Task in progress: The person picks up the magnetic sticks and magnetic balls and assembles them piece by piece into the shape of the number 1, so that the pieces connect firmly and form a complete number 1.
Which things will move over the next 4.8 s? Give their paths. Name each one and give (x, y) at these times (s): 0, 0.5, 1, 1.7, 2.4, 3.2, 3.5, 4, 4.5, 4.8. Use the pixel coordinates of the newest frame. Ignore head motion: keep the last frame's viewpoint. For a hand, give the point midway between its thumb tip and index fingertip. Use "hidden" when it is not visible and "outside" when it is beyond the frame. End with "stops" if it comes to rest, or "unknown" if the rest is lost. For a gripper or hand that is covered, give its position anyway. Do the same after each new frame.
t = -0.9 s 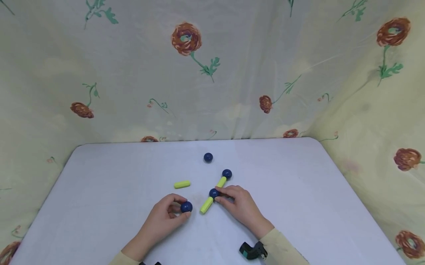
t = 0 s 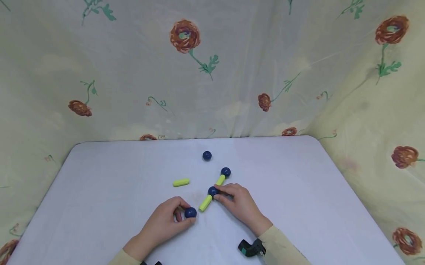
blue magnetic ball: (191, 213) (194, 214) (196, 214) (197, 214) (199, 212) (199, 209) (200, 208) (202, 205) stops
chain of two blue balls and two yellow-green sticks: (213, 191) (213, 190) (213, 191) (213, 191) (214, 189) (216, 186) (216, 185) (217, 183) stops
left hand: (198, 209) (202, 210) (204, 210) (206, 211) (206, 209) (205, 204) (205, 204) (203, 202) (188, 185) (188, 179)
right hand: (219, 188) (218, 188) (219, 188) (219, 188) (219, 186) (220, 183) (221, 182) (222, 180) stops

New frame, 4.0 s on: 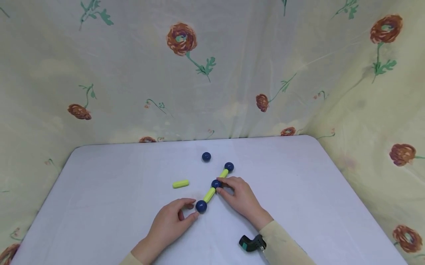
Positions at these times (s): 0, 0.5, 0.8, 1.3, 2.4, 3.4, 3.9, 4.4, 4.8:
yellow-green magnetic stick: (181, 184) (181, 184) (181, 184) (180, 184) (186, 210) (193, 213) stops
left hand: (203, 203) (187, 186) (187, 181) (187, 181) (193, 206) (200, 210) stops

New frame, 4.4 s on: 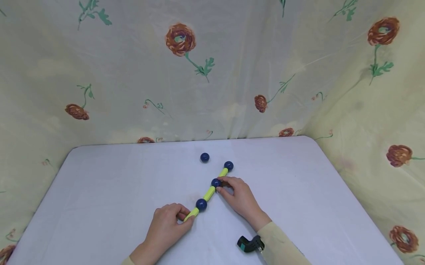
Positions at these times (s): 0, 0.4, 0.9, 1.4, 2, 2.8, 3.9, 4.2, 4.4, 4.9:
blue magnetic ball: (205, 158) (205, 158) (205, 158) (205, 158) (205, 158) (205, 158) (198, 158) (191, 165) (183, 172) (167, 192)
left hand: (197, 211) (198, 211) (197, 211) (198, 211) (198, 211) (197, 163) (205, 158) (199, 163) (193, 170) (180, 189)
right hand: (221, 180) (224, 180) (211, 194) (206, 199) stops

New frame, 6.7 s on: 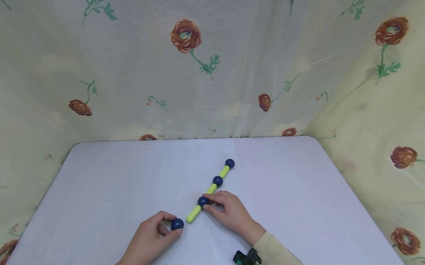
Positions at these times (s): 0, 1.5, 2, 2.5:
blue magnetic ball: (203, 202) (203, 201) (199, 207) (193, 207)
blue magnetic ball: (177, 225) (187, 228) (190, 238) (192, 240)
yellow-green magnetic stick: (194, 213) (196, 214) (196, 221) (193, 223)
chain of two blue balls and two yellow-green sticks: (217, 181) (218, 180) (207, 181) (195, 181)
left hand: (187, 219) (196, 222) (198, 233) (199, 235)
right hand: (208, 196) (224, 177) (213, 177) (202, 176)

